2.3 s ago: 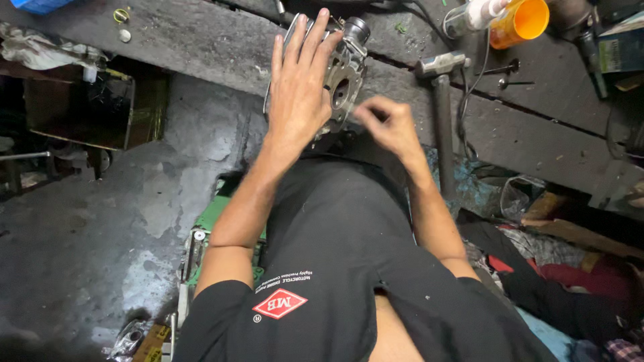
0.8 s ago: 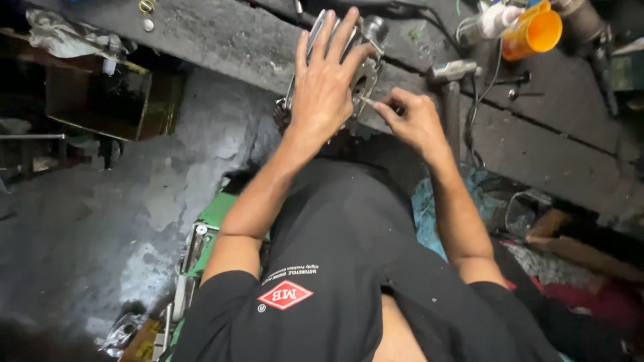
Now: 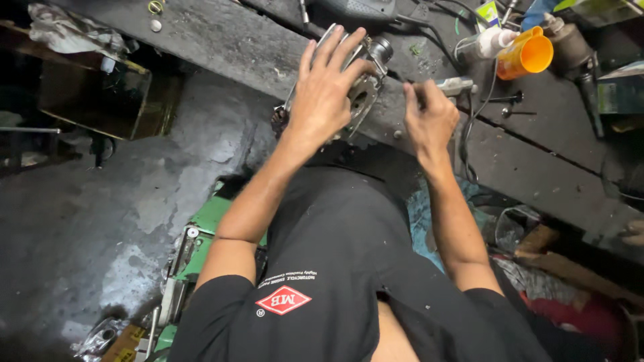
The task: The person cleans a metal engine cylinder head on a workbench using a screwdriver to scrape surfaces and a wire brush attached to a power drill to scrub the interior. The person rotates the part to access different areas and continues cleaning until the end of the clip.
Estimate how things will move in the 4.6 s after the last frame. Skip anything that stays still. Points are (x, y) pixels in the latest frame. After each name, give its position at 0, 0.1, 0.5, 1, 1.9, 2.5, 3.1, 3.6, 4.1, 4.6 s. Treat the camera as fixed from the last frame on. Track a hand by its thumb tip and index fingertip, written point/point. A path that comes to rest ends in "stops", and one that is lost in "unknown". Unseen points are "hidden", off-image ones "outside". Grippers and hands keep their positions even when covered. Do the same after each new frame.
metal engine cylinder head: (344, 88) (344, 86) (344, 89) (341, 87) (345, 87) (346, 89) (345, 90) (343, 93) (338, 91) (336, 100)
small wooden-handled screwdriver: (419, 97) (402, 107) (382, 127) (391, 117) (389, 113) (389, 112) (381, 124) (382, 128) (385, 114) (395, 124)
left hand: (338, 91)/(367, 69) (336, 92)/(367, 53) (333, 95)/(361, 30) (331, 93)/(357, 30) (331, 93)/(359, 32) (331, 93)/(357, 30) (329, 93)/(355, 32) (328, 95)/(356, 34) (329, 94)/(358, 41) (329, 120)/(369, 61)
right hand: (393, 90)/(404, 97) (378, 102)/(390, 105) (373, 122)/(381, 124) (373, 108)/(386, 106) (374, 116)/(379, 112) (377, 121)/(381, 118) (370, 123)/(375, 119) (370, 119)/(375, 114) (370, 125)/(378, 126) (395, 136)/(401, 112)

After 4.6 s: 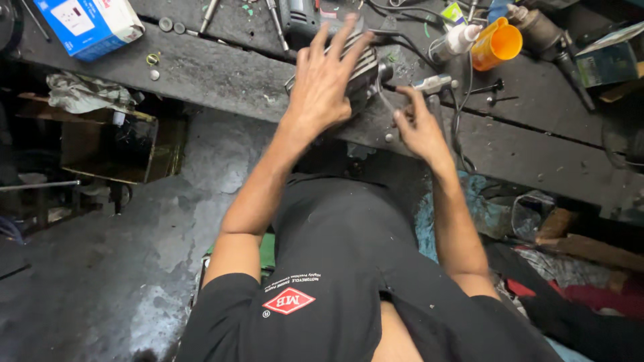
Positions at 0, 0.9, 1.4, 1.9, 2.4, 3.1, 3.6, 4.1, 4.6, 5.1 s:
metal engine cylinder head: (340, 78) (315, 107) (314, 101) (311, 102) (324, 94) (319, 100) (315, 117) (295, 120) (263, 134) (249, 104)
small wooden-handled screwdriver: (396, 111) (420, 104) (407, 70) (384, 39) stops
left hand: (335, 100)/(365, 37) (294, 118)/(264, 83) (289, 106)/(279, 74) (286, 112)/(303, 97) (299, 104)/(306, 83) (295, 105)/(283, 77) (289, 117)/(275, 97) (277, 172)/(260, 157) (263, 192)/(255, 167) (156, 176)/(152, 162)
right hand: (398, 116)/(400, 93) (411, 107)/(400, 109) (382, 84)/(388, 70) (374, 81)/(380, 68) (357, 98)/(367, 85) (356, 97)/(369, 76) (336, 106)/(352, 72) (335, 116)/(346, 90) (282, 118)/(286, 92) (260, 90)/(270, 67)

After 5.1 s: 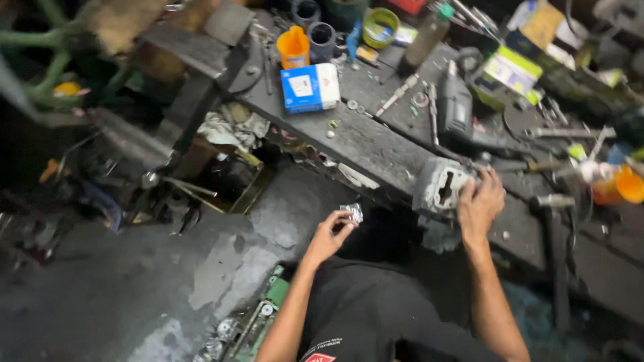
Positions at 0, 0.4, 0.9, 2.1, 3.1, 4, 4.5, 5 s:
metal engine cylinder head: (448, 191) (439, 184) (461, 182) (418, 223) (418, 223) (418, 223) (411, 233) (413, 237)
long green-handled screwdriver: hidden hidden hidden hidden outside (564, 278) (575, 264) (603, 279)
left hand: (352, 225)/(352, 213) (345, 202)/(347, 190) (420, 161)/(422, 149) (390, 128)/(393, 125) (406, 130)/(411, 128) (454, 229)/(466, 226) (473, 264)/(496, 224) (473, 271)/(490, 219)
right hand: (466, 184)/(479, 170) (457, 187)/(483, 177) (461, 162)/(469, 154) (508, 48)/(513, 47) outside (632, 319)/(598, 296) (627, 285)/(617, 269) outside/(641, 292)

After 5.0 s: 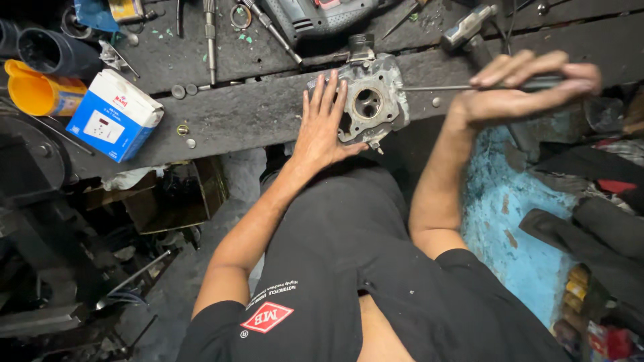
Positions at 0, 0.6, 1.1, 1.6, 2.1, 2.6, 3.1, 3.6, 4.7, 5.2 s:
long green-handled screwdriver: (483, 86) (474, 89) (473, 93) (449, 86) (492, 82) (436, 82) (484, 76) (445, 77) (422, 78) (405, 85)
right hand: (561, 96)/(535, 74) (551, 84)/(528, 70) (554, 86)/(539, 60) (543, 71)/(515, 61) (570, 85)/(543, 59) (549, 59)/(522, 54) (566, 73)/(541, 52) (535, 65)/(518, 44) (536, 56)/(508, 45) (489, 44)/(463, 42)

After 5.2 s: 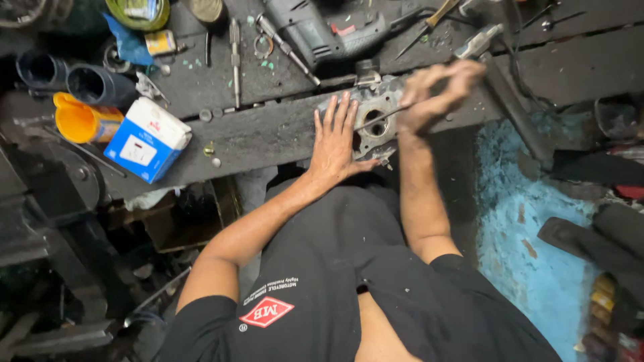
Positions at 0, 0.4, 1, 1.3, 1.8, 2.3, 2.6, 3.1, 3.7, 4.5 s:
long green-handled screwdriver: (413, 103) (441, 102) (393, 142) (406, 151) (399, 140) (433, 132) (411, 135) (430, 144) (370, 173) (448, 119)
right hand: (491, 64)/(467, 63) (523, 81)/(497, 71) (441, 159)/(442, 147) (451, 170)/(442, 151) (450, 155)/(446, 140) (485, 167)/(473, 139) (484, 162)/(477, 133) (472, 183)/(459, 158) (369, 229)/(371, 199) (495, 126)/(480, 112)

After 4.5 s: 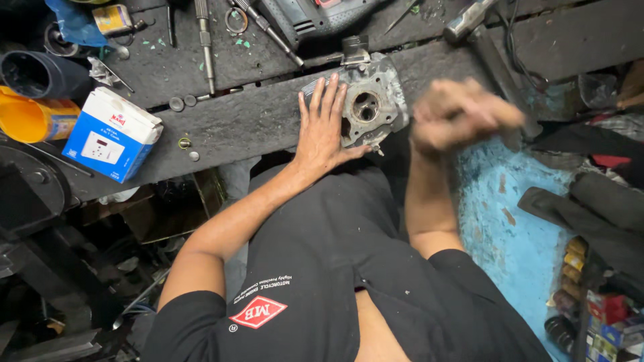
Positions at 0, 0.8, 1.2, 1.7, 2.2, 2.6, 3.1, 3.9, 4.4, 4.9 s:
long green-handled screwdriver: (443, 113) (427, 88) (453, 96) (422, 128) (398, 101) (398, 104) (431, 118) (440, 98) (398, 96) (445, 120)
right hand: (493, 123)/(476, 106) (516, 62)/(510, 50) (530, 91)/(510, 79) (472, 134)/(461, 118) (423, 99)/(426, 96) (450, 106)/(442, 100) (477, 130)/(467, 106) (515, 111)/(504, 83) (460, 99)/(448, 79) (491, 157)/(464, 126)

